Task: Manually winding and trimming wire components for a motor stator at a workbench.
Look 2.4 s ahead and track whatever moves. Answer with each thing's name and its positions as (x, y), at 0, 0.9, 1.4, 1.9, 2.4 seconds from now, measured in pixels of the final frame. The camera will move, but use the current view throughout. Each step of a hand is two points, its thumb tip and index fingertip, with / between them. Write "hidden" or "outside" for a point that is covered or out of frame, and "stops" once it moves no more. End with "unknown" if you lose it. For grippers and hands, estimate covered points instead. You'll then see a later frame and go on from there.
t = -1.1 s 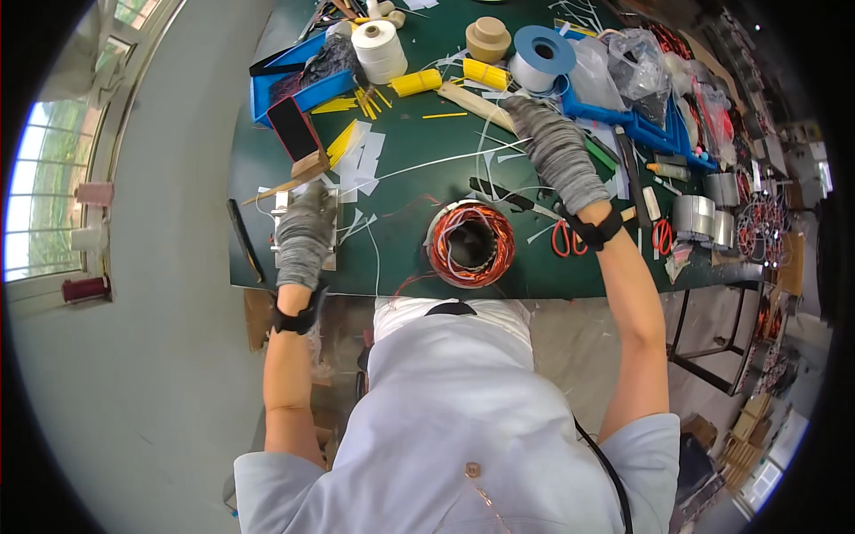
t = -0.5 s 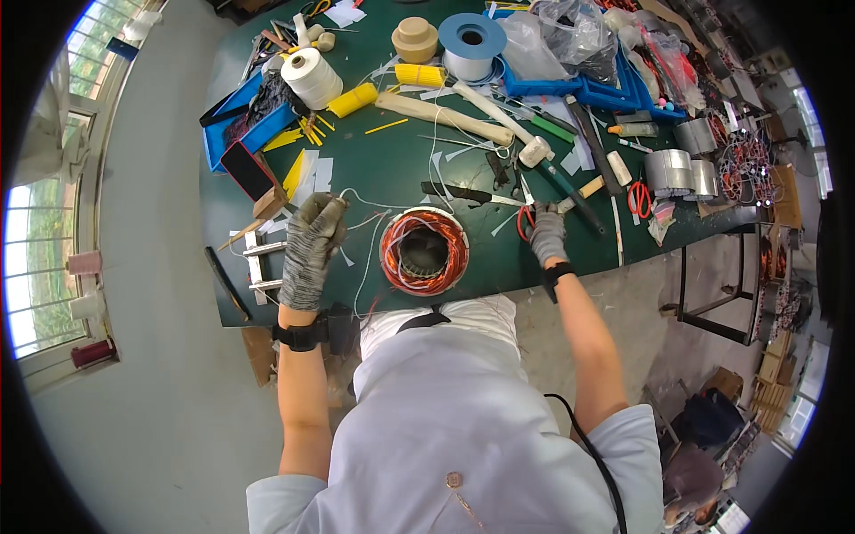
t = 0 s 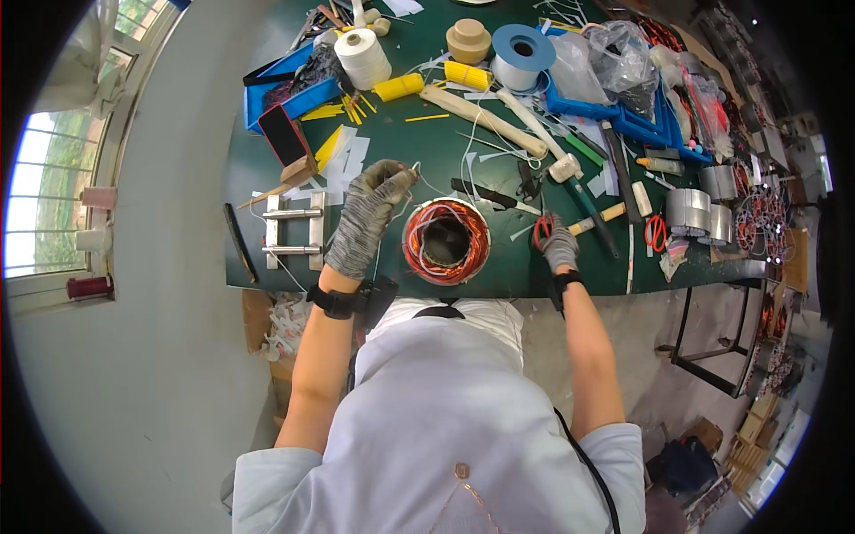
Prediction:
red-handled scissors: (541, 227) (519, 223) (550, 234) (552, 256) hidden
white binding string: (418, 174) (480, 190) (417, 147) (401, 137) (401, 137)
left hand: (415, 173)/(417, 176) (473, 211)/(474, 213) (332, 133)/(326, 122) (443, 221)/(439, 203) (415, 240)/(412, 230)
right hand: (545, 238)/(555, 218) (538, 212)/(492, 209) (549, 212)/(556, 204) (478, 190)/(468, 181) (437, 230)/(435, 216)

